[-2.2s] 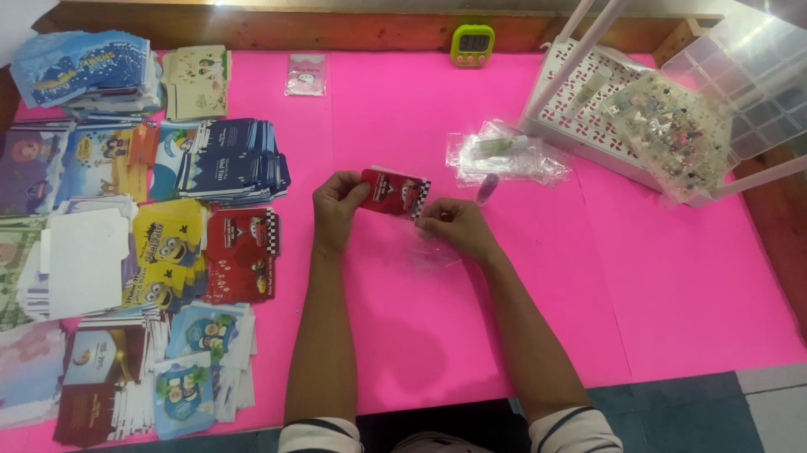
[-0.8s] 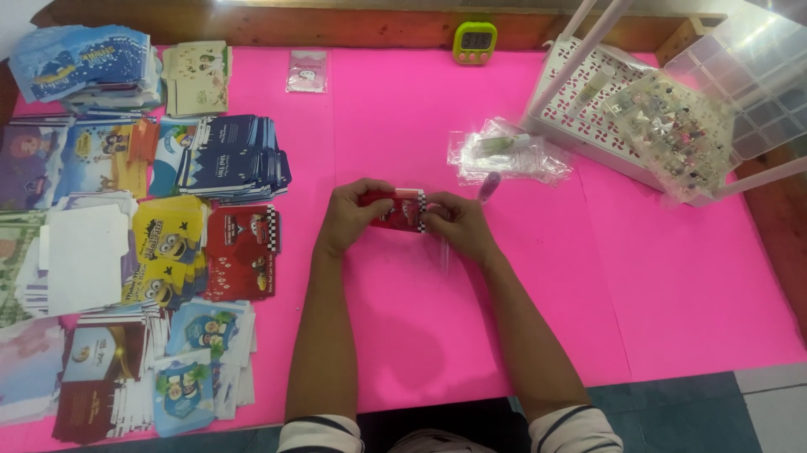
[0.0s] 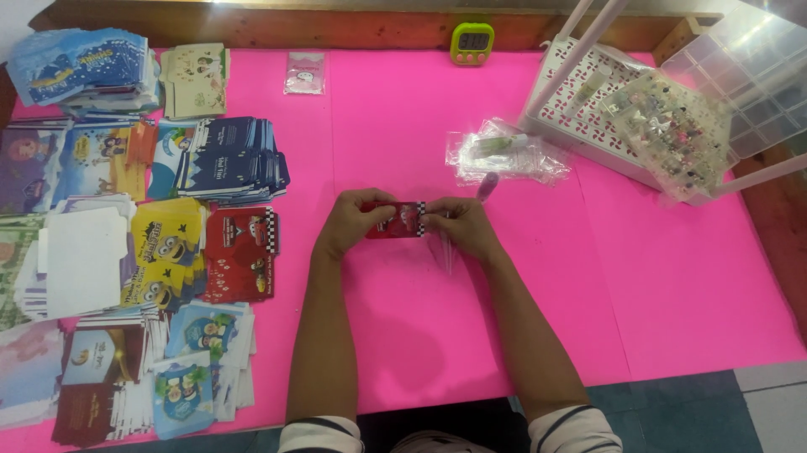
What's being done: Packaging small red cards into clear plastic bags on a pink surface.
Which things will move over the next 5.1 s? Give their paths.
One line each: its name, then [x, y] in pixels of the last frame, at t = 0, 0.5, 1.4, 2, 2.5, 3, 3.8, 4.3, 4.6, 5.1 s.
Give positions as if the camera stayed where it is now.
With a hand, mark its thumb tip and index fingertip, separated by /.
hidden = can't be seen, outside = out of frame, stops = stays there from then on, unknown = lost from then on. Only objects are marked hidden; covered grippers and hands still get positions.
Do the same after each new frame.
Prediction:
folded red Cars card envelope: [393, 219] [392, 227] [398, 206] [401, 209] [408, 217] [411, 231] stops
clear plastic bag: [440, 247] [438, 251] [419, 248] [415, 242] [414, 237] [413, 238] [407, 231] stops
left hand: [397, 212]/[401, 206] [395, 219]/[399, 211] [380, 191]/[382, 174] [380, 191]/[384, 183] [394, 199]/[393, 189] [402, 211]/[399, 202] [405, 218]/[406, 202] [408, 220]/[407, 204] [409, 222]/[406, 211] [411, 220]/[411, 202]
right hand: [425, 220]/[422, 208] [420, 228]/[418, 218] [403, 213]/[400, 215] [419, 221]/[413, 212] [418, 218]/[416, 214] [414, 220]/[415, 193] [423, 200]/[418, 197] [424, 195]/[417, 194] stops

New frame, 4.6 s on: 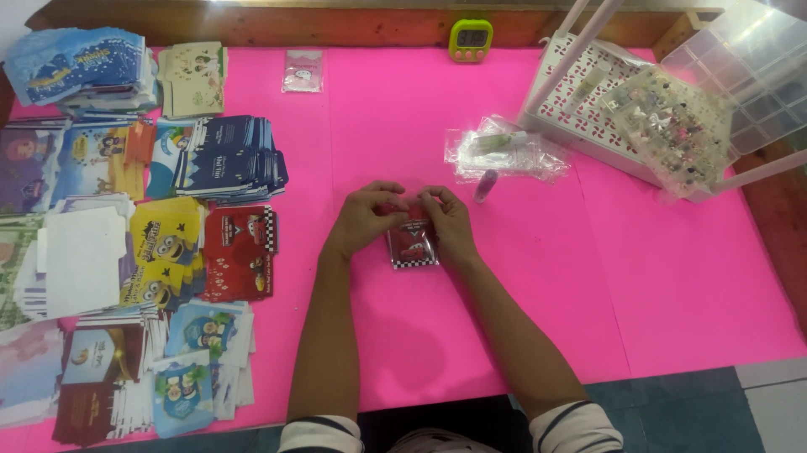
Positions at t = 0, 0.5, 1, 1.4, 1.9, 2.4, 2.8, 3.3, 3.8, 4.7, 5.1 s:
folded red Cars card envelope: [410, 237] [409, 236] [412, 241] [392, 209] [403, 170] [397, 159] [381, 122] [364, 91] [359, 83] stops
clear plastic bag: [410, 232] [409, 231] [412, 235] [389, 199] [404, 161] [395, 152] [380, 116] [363, 84] [359, 77] stops
left hand: [408, 221]/[405, 210] [410, 220]/[410, 201] [410, 221]/[409, 209] [378, 186]/[357, 151] [384, 193]/[377, 169] [396, 197]/[399, 194] [395, 170]/[389, 151] [389, 135]/[370, 112] [385, 129]/[360, 102] [337, 185]/[337, 174] [258, 219]/[242, 207]
right hand: [421, 194]/[416, 193] [421, 192]/[414, 192] [416, 193]/[408, 192] [409, 220]/[404, 206] [424, 193]/[434, 167] [413, 209]/[405, 203] [418, 216]/[405, 212] [417, 217]/[404, 213] [414, 217]/[403, 212] [470, 193]/[497, 162] [467, 191]/[475, 173]

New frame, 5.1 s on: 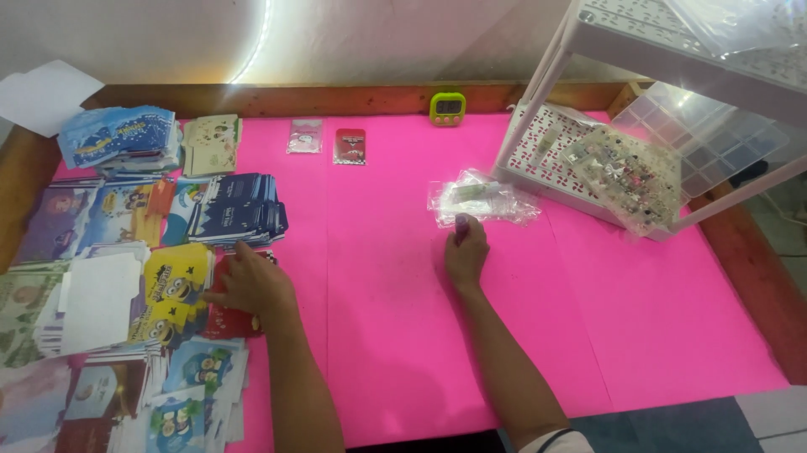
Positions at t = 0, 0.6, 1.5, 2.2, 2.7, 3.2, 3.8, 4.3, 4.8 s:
purple glue stick: [462, 229] [459, 231] [461, 227] [458, 217] [447, 228] [429, 225] [436, 244] [439, 248] [407, 231]
unfolded red card with white back: [237, 297] [242, 295] [346, 209] [397, 264] [393, 268] [393, 270] [392, 269] [390, 267] [385, 269]
left hand: [260, 263]/[246, 253] [274, 270]/[265, 265] [328, 219]/[326, 209] [388, 234]/[398, 217] [398, 237]/[411, 242] [387, 239]/[403, 223] [390, 240]/[404, 232] [384, 246]/[384, 217] [385, 257]/[373, 201]
right hand: [452, 236]/[458, 220] [451, 236]/[457, 225] [444, 230]/[465, 211] [458, 228]/[463, 204] [439, 233]/[461, 210] [424, 236]/[437, 211] [435, 256]/[436, 226] [434, 261]/[434, 237] [403, 240]/[416, 217]

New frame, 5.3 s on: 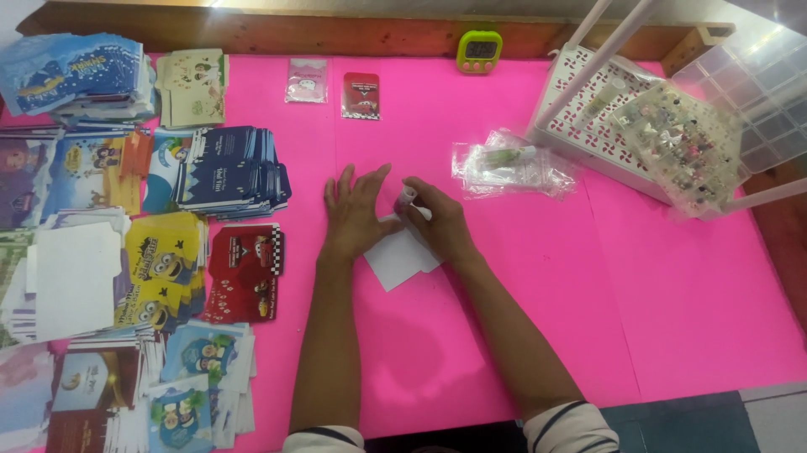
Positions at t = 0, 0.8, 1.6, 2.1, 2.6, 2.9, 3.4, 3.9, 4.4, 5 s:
purple glue stick: [406, 199] [430, 186] [485, 189] [481, 191] stops
left hand: [399, 228]/[390, 166] [402, 227]/[391, 170] [402, 222]/[398, 199] [401, 223]/[397, 199] [406, 225]/[397, 200] [407, 225]/[397, 197] [403, 226]/[399, 204] [394, 225]/[406, 196] [414, 221]/[413, 207] [408, 212]/[413, 204]
right hand: [404, 208]/[405, 181] [427, 195]/[431, 168] [476, 203]/[479, 182] [468, 209]/[485, 174] [435, 230]/[429, 195] [430, 235]/[429, 192] [427, 235]/[433, 191] [427, 235]/[436, 193] [432, 231]/[434, 209] [430, 231]/[433, 212]

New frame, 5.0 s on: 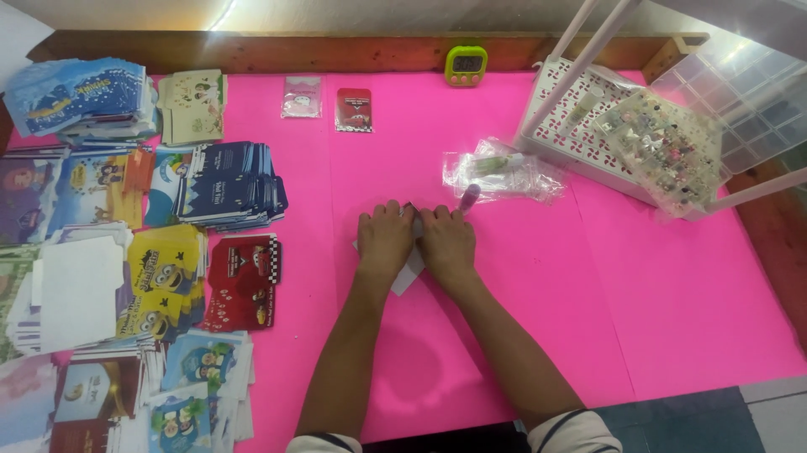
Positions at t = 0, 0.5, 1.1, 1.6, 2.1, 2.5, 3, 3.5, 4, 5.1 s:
unfolded red card with white back: [402, 245] [402, 245] [402, 245] [402, 246] [401, 246] [402, 246] [403, 246] [399, 245] [376, 240] [385, 237]
left hand: [403, 221]/[407, 213] [395, 224]/[414, 211] [395, 223]/[417, 209] [399, 222]/[425, 218] [394, 223]/[420, 216] [397, 223]/[420, 217] [399, 225]/[427, 221] [388, 223]/[402, 196] [400, 228]/[415, 232] [418, 267]/[421, 238]
right hand: [425, 239]/[427, 220] [435, 238]/[430, 220] [447, 248]/[441, 240] [450, 254]/[439, 233] [445, 241]/[447, 233] [447, 242]/[440, 237] [447, 246]/[440, 235] [441, 254]/[440, 243] [443, 250]/[427, 235] [429, 258]/[431, 259]

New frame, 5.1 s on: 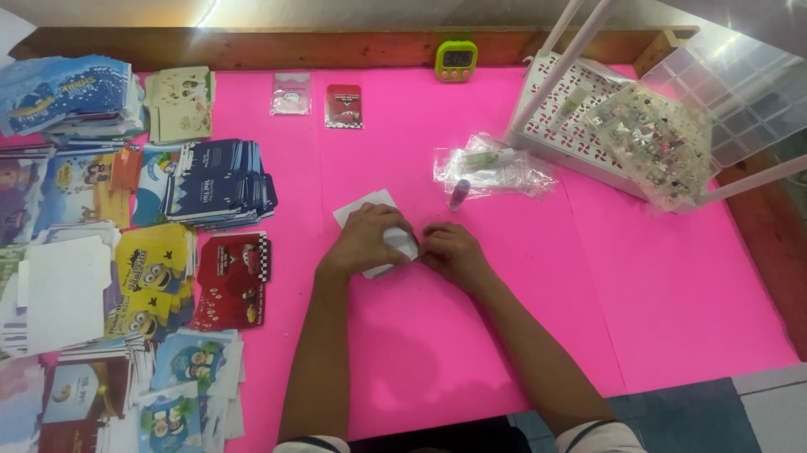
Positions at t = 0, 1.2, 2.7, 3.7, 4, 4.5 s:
left hand: [409, 263]/[412, 234] [400, 265]/[405, 242] [396, 239]/[397, 236] [381, 258]/[390, 249] [394, 266]/[393, 253] [393, 265]/[390, 260]
right hand: [420, 253]/[422, 255] [415, 258]/[421, 255] [418, 248]/[415, 229] [415, 250]/[412, 247] [407, 258]/[411, 252] [416, 251]/[415, 237]

